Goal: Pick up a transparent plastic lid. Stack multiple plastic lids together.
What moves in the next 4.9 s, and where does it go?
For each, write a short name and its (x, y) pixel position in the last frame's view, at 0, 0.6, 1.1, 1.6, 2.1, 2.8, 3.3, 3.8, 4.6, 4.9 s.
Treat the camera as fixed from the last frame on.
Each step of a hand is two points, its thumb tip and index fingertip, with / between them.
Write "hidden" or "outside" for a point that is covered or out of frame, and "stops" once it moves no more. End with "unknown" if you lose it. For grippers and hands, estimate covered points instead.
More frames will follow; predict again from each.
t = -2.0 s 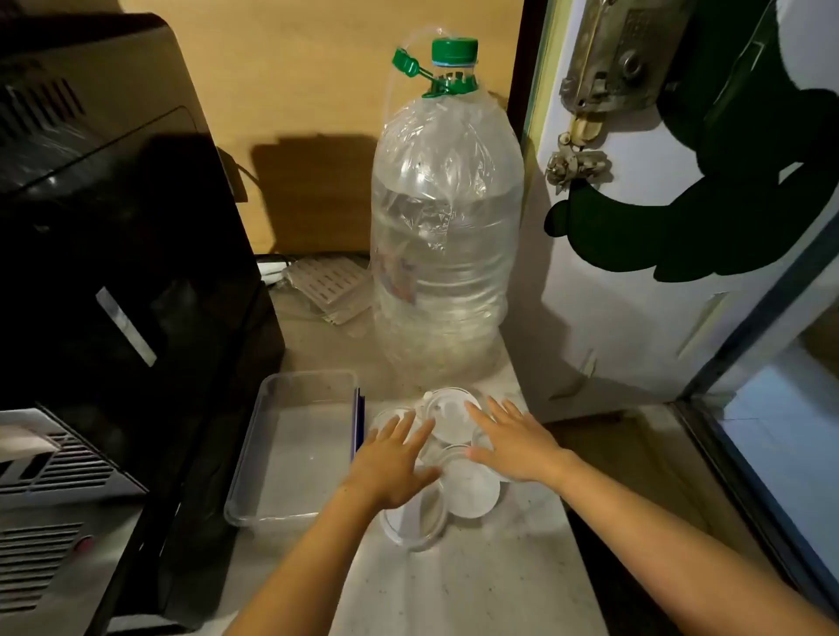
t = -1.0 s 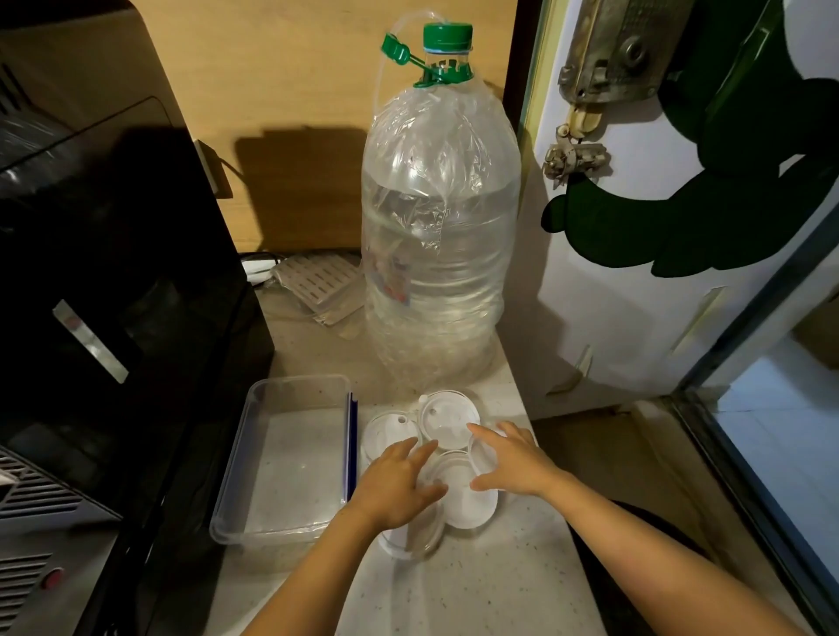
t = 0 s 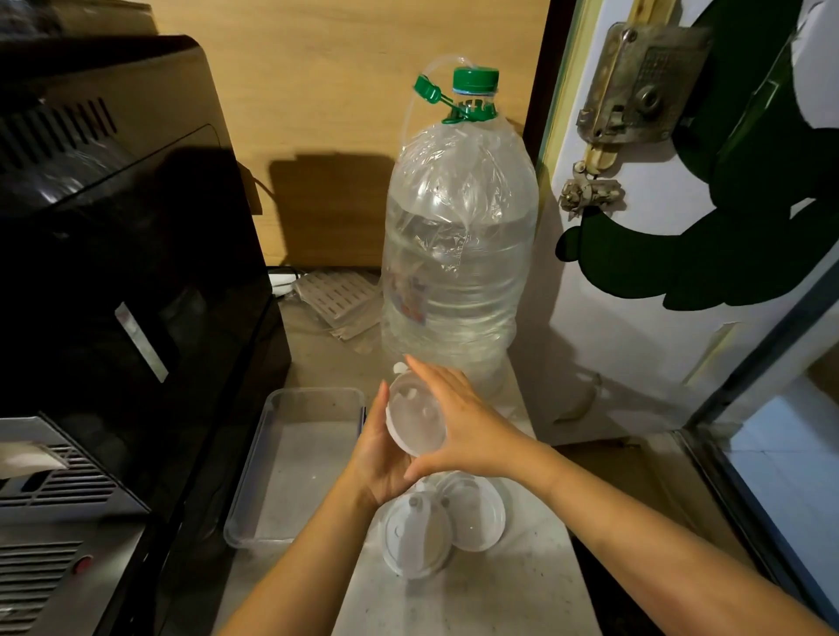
round translucent plastic lid: (416, 414) (369, 417) (347, 433) (373, 431) (395, 426) hidden hidden hidden hidden hidden
round translucent plastic lid: (459, 439) (459, 439) (454, 438) (453, 383) (412, 406) (367, 414) (318, 427) (315, 441) (358, 396) (380, 388)
round translucent plastic lid: (402, 456) (402, 456) (402, 456) (402, 456) (402, 456) (402, 456) (402, 456) (393, 454) (394, 385) (401, 378)
left hand: (401, 391)/(452, 381) (349, 405)/(397, 396) (329, 421)/(372, 405) (360, 424)/(401, 410) (395, 409)/(436, 391) (353, 417)/(385, 388) (301, 435)/(333, 403) (303, 445)/(329, 414) (379, 402)/(374, 368) (404, 397)/(401, 356)
right hand: (399, 474)/(398, 349) (436, 436)/(458, 361) (430, 466)/(453, 408) (430, 412)/(465, 340) (386, 447)/(418, 354) (369, 402)/(392, 353) (378, 466)/(417, 416) (376, 482)/(415, 434) (409, 417)/(398, 348) (412, 404)/(386, 340)

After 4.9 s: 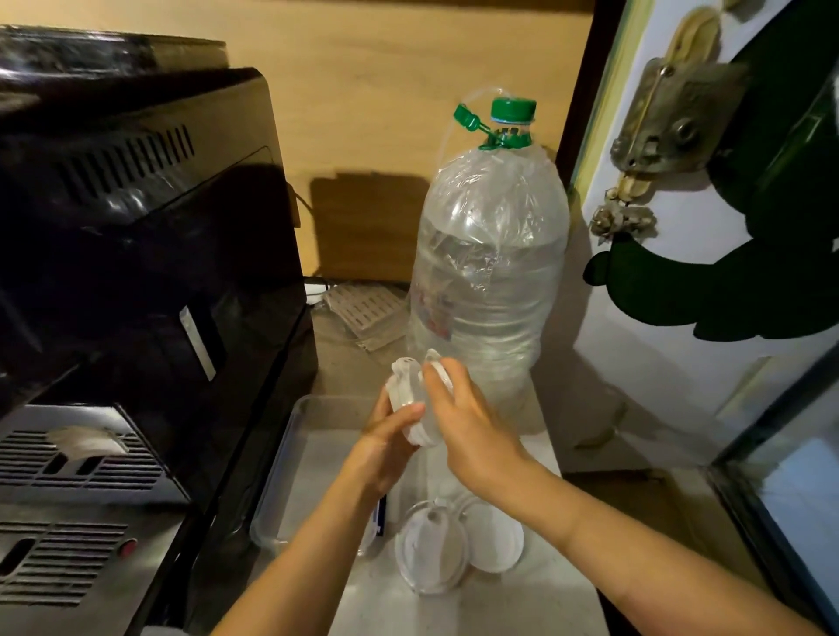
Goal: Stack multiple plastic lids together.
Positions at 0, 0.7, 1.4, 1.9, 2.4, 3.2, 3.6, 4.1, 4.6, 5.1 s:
round translucent plastic lid: (438, 391) (414, 411) (414, 425) (416, 442) (414, 472) (372, 567) (370, 576) (385, 540) hidden hidden
round translucent plastic lid: (431, 547) (431, 547) (431, 547) (431, 547) (431, 547) (431, 547) (428, 546) (449, 461) (402, 454) (405, 442)
left hand: (434, 410)/(429, 370) (424, 426)/(430, 382) (416, 430)/(440, 404) (405, 437)/(437, 410) (404, 462)/(442, 429) (353, 548)/(389, 490) (354, 559)/(386, 501) (372, 526)/(398, 468) (417, 479)/(432, 430) (429, 454)/(440, 428)
right hand: (439, 418)/(417, 354) (424, 466)/(404, 357) (401, 471)/(396, 374) (398, 502)/(388, 396) (395, 522)/(381, 414) (444, 540)/(464, 546) (441, 538)/(468, 540) (443, 465)/(470, 465) (407, 456)/(411, 449) (406, 475)/(395, 426)

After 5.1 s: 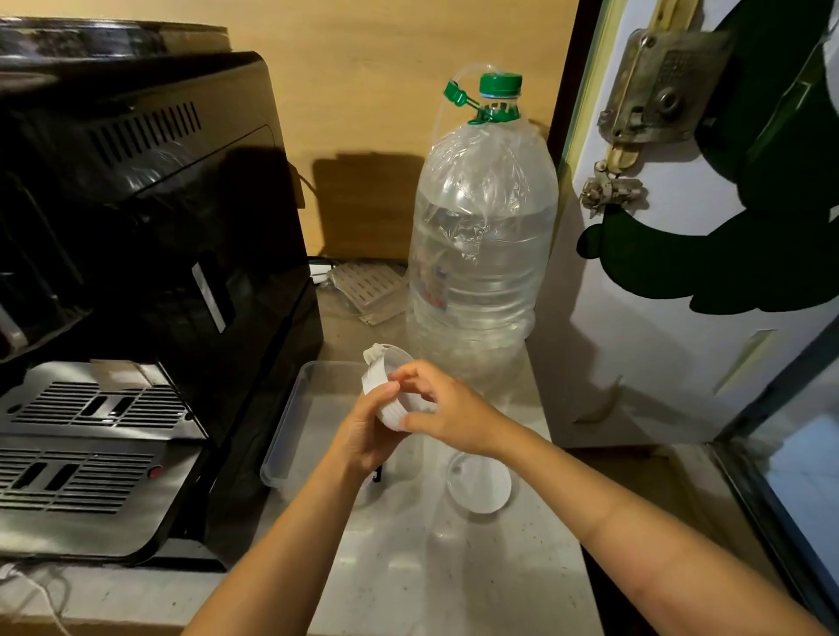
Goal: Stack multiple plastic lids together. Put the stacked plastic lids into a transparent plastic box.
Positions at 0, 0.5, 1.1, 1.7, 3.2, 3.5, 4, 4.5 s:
round translucent plastic lid: (393, 386) (397, 410) (393, 435) (393, 404) hidden hidden hidden hidden
round translucent plastic lid: (478, 481) (478, 481) (471, 472) (433, 387) (326, 392) (339, 411) (349, 423) (351, 419)
left hand: (410, 389)/(428, 378) (392, 416)/(408, 390) (388, 444)/(405, 417) (389, 405)/(415, 385) (350, 420)/(298, 361) (362, 423)/(325, 382) (364, 430)/(340, 392) (368, 437)/(340, 381)
right hand: (394, 415)/(385, 374) (459, 484)/(471, 415) (461, 500)/(473, 431) (416, 421)/(426, 355) (321, 401)/(325, 367) (341, 422)/(345, 392) (353, 423)/(363, 411) (353, 424)/(360, 397)

